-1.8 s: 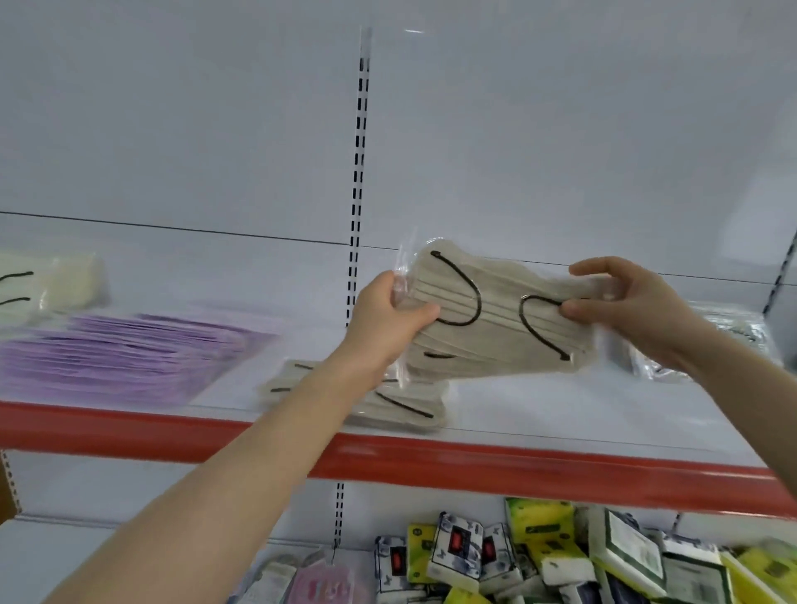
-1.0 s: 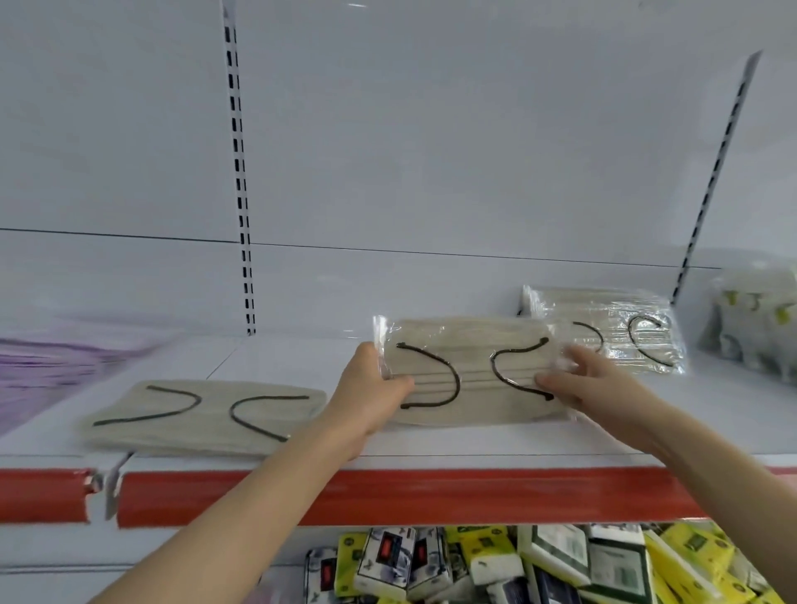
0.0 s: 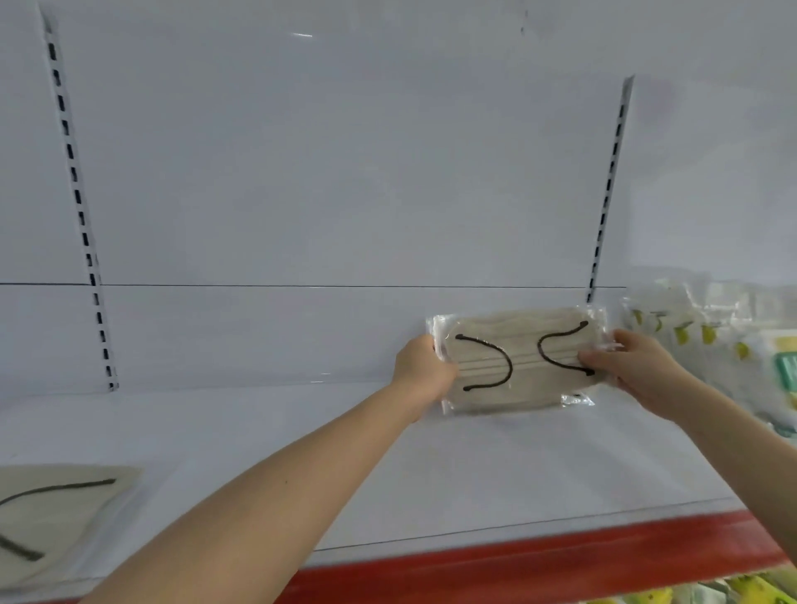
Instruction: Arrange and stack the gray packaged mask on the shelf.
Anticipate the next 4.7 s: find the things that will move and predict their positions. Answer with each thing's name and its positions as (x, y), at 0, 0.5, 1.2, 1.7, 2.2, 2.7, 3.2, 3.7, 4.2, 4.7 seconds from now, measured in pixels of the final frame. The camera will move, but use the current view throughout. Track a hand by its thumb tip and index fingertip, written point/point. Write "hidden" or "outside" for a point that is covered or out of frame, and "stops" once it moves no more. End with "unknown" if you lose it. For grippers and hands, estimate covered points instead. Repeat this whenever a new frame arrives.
gray packaged masks with black loops: (521, 359) (516, 379) (522, 378) (522, 378) (522, 378) (522, 378) (522, 378) (522, 378) (522, 378) hidden
gray packaged masks with black loops: (52, 517) (52, 517) (52, 517) (52, 517) (26, 518) (44, 431) (123, 447) (385, 384) (540, 403) (519, 374)
left hand: (451, 366)/(449, 361) (450, 378)/(441, 383) (385, 404)/(362, 408) outside outside outside outside (290, 388)/(286, 369) (483, 427)/(471, 401) (473, 394)/(447, 367)
right hand: (583, 358)/(593, 342) (569, 377)/(591, 381) (404, 358)/(420, 340) (124, 450)/(179, 456) (50, 486)/(128, 490) (88, 423)/(97, 384) (191, 439)/(208, 451) (451, 379)/(463, 378) (597, 403)/(620, 400) (579, 396)/(593, 368)

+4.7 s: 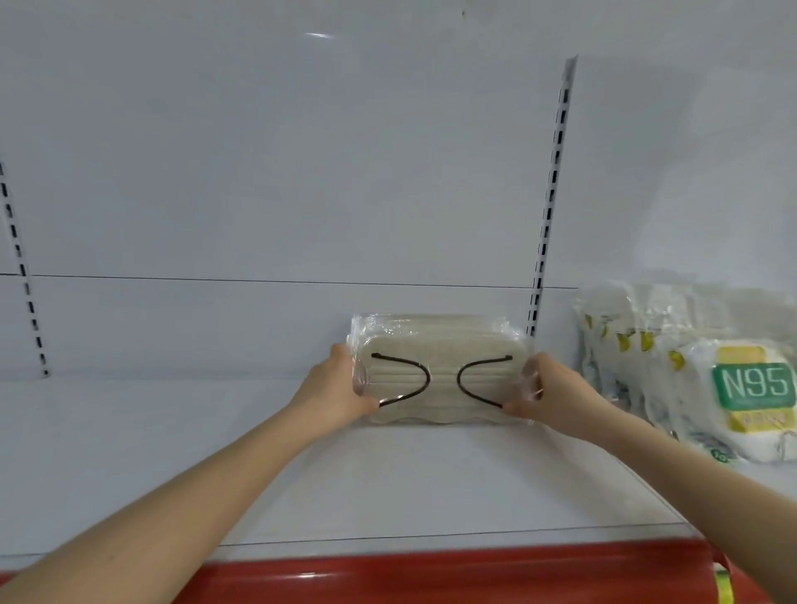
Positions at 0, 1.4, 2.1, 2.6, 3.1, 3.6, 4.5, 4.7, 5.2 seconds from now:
gray packaged masks with black loops: (441, 377) (447, 382) (438, 375) (408, 372) (414, 373) (415, 378) (411, 371) (410, 371) (403, 360)
left hand: (378, 396)/(355, 366) (392, 422)/(374, 401) (385, 409)/(361, 356) (348, 408)/(338, 357) (360, 406)/(341, 345) (367, 416)/(335, 354) (344, 399)/(335, 358) (347, 401)/(340, 348) (349, 376)/(313, 342)
right hand: (498, 404)/(521, 374) (505, 408)/(517, 380) (478, 380)/(499, 325) (451, 387)/(453, 340) (452, 389)/(468, 334) (453, 405)/(458, 351) (460, 395)/(469, 354) (457, 397)/(467, 356) (472, 353)/(498, 328)

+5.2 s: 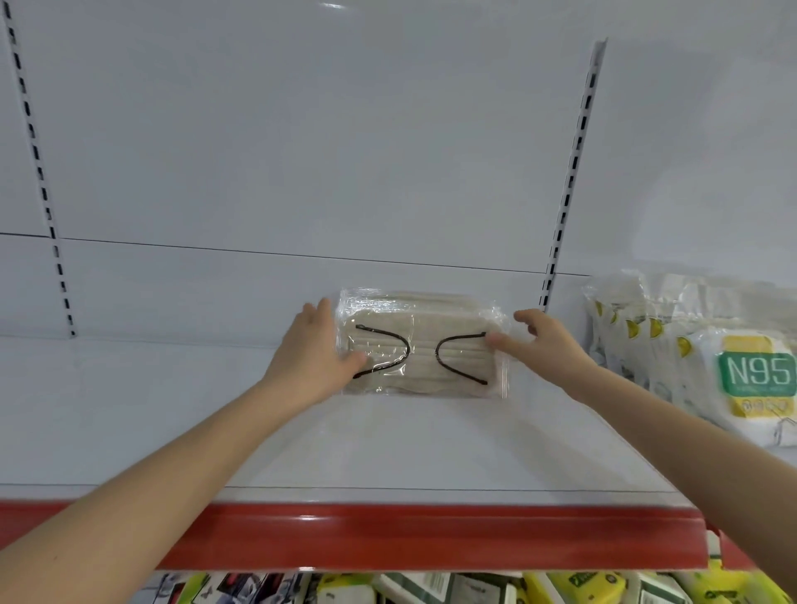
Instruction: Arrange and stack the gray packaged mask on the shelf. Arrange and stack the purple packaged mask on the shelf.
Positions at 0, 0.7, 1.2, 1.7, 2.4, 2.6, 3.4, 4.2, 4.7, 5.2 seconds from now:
bunch of purple packaged masks: hidden outside outside outside outside outside outside outside (18, 358) (81, 368)
left hand: (368, 347)/(333, 314) (57, 429)/(94, 411) outside outside outside outside outside outside outside outside/(23, 348)
right hand: (486, 332)/(511, 310) (190, 368)/(200, 364) outside outside outside outside outside outside (95, 357)/(105, 319) (143, 380)/(166, 359)

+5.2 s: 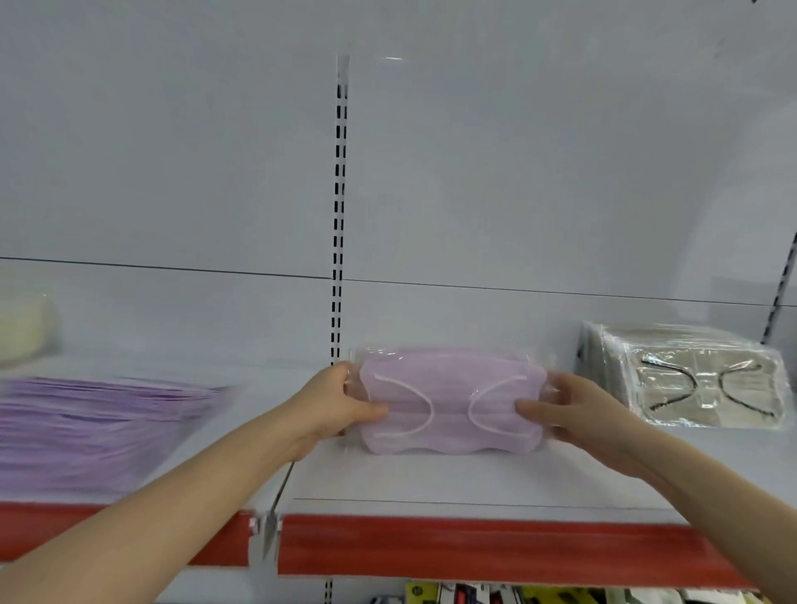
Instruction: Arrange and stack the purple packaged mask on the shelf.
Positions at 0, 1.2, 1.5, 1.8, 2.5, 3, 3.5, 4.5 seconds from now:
bunch of purple packaged masks: (451, 401) (423, 347) stops
bunch of purple packaged masks: (106, 401) (106, 401) (106, 401) (106, 401) (106, 401) (106, 401) (126, 401) (128, 335)
left hand: (387, 413)/(377, 382) (380, 358)/(363, 351) (387, 363)/(371, 357) (385, 362)/(376, 360) (392, 359)/(372, 357) (211, 332)/(160, 342) (84, 366)/(57, 380) (59, 323)/(31, 352)
right hand: (514, 412)/(508, 392) (468, 360)/(479, 350) (465, 364)/(480, 354) (466, 356)/(480, 356) (470, 328)/(488, 315) (267, 340)/(285, 356) (208, 363)/(242, 382) (179, 315)/(202, 286)

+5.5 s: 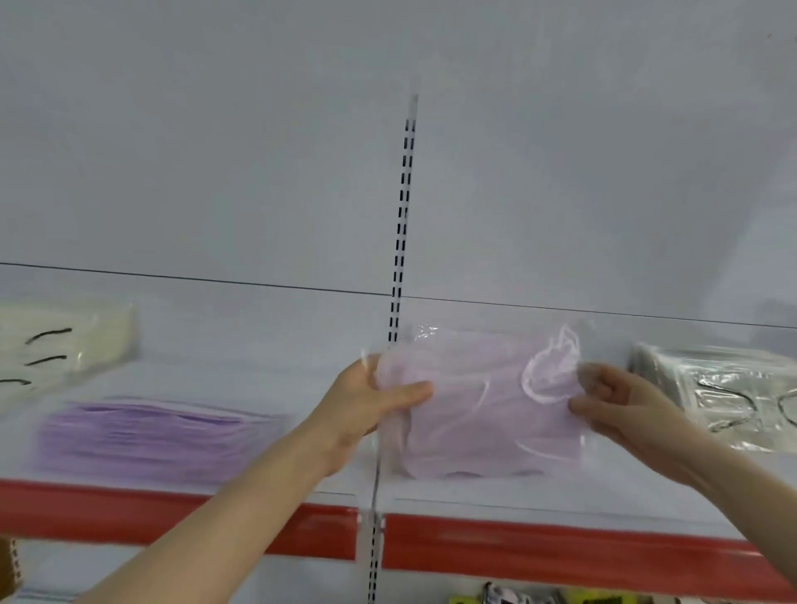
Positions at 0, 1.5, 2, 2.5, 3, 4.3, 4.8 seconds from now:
bunch of purple packaged masks: (483, 405) (487, 372) (486, 358) stops
bunch of purple packaged masks: (156, 433) (156, 433) (156, 433) (156, 433) (156, 433) (180, 390) (173, 336)
left hand: (434, 389)/(420, 365) (436, 380)/(422, 378) (443, 367)/(415, 373) (263, 377)/(256, 374) (97, 372)/(108, 362) (98, 407)/(83, 393) (74, 319)/(126, 350)
right hand: (560, 406)/(571, 383) (540, 391)/(558, 391) (548, 360)/(551, 353) (345, 386)/(355, 389) (224, 392)/(250, 405) (233, 379)/(248, 362) (235, 330)/(241, 304)

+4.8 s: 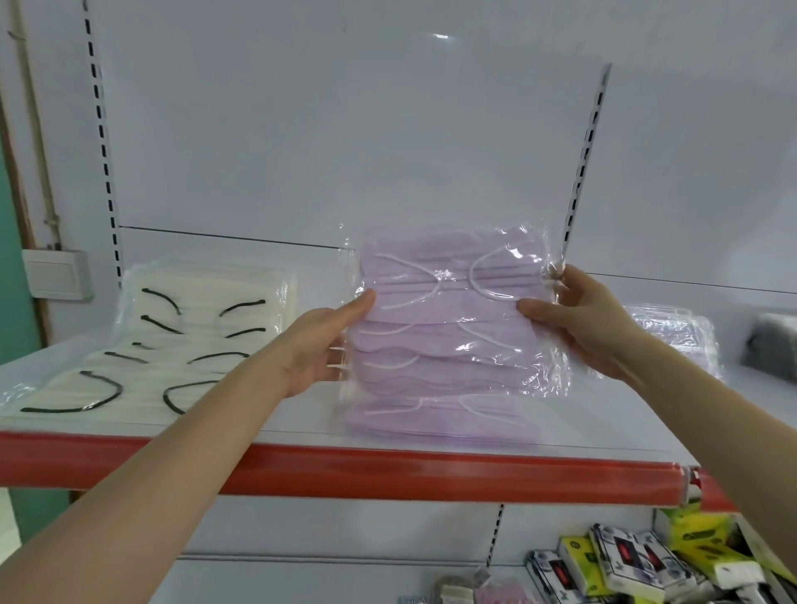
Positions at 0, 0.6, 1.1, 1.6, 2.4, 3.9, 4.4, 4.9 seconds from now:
bunch of purple packaged masks: (451, 311) (553, 306) (618, 388) (624, 375) (644, 353) (671, 361) (702, 358) (702, 358)
left hand: (381, 295)/(381, 324) (519, 305)/(515, 296) (628, 381)/(589, 338) (624, 370)/(613, 338) (649, 357)/(606, 333) (610, 373)/(615, 379) (649, 362)/(649, 369) (590, 373)/(546, 359)
right hand: (517, 305)/(527, 281) (634, 315)/(624, 312) (724, 399)/(714, 372) (730, 388)/(714, 353) (716, 369)/(710, 350) (717, 372)/(720, 359) (729, 339)/(735, 319) (594, 362)/(591, 377)

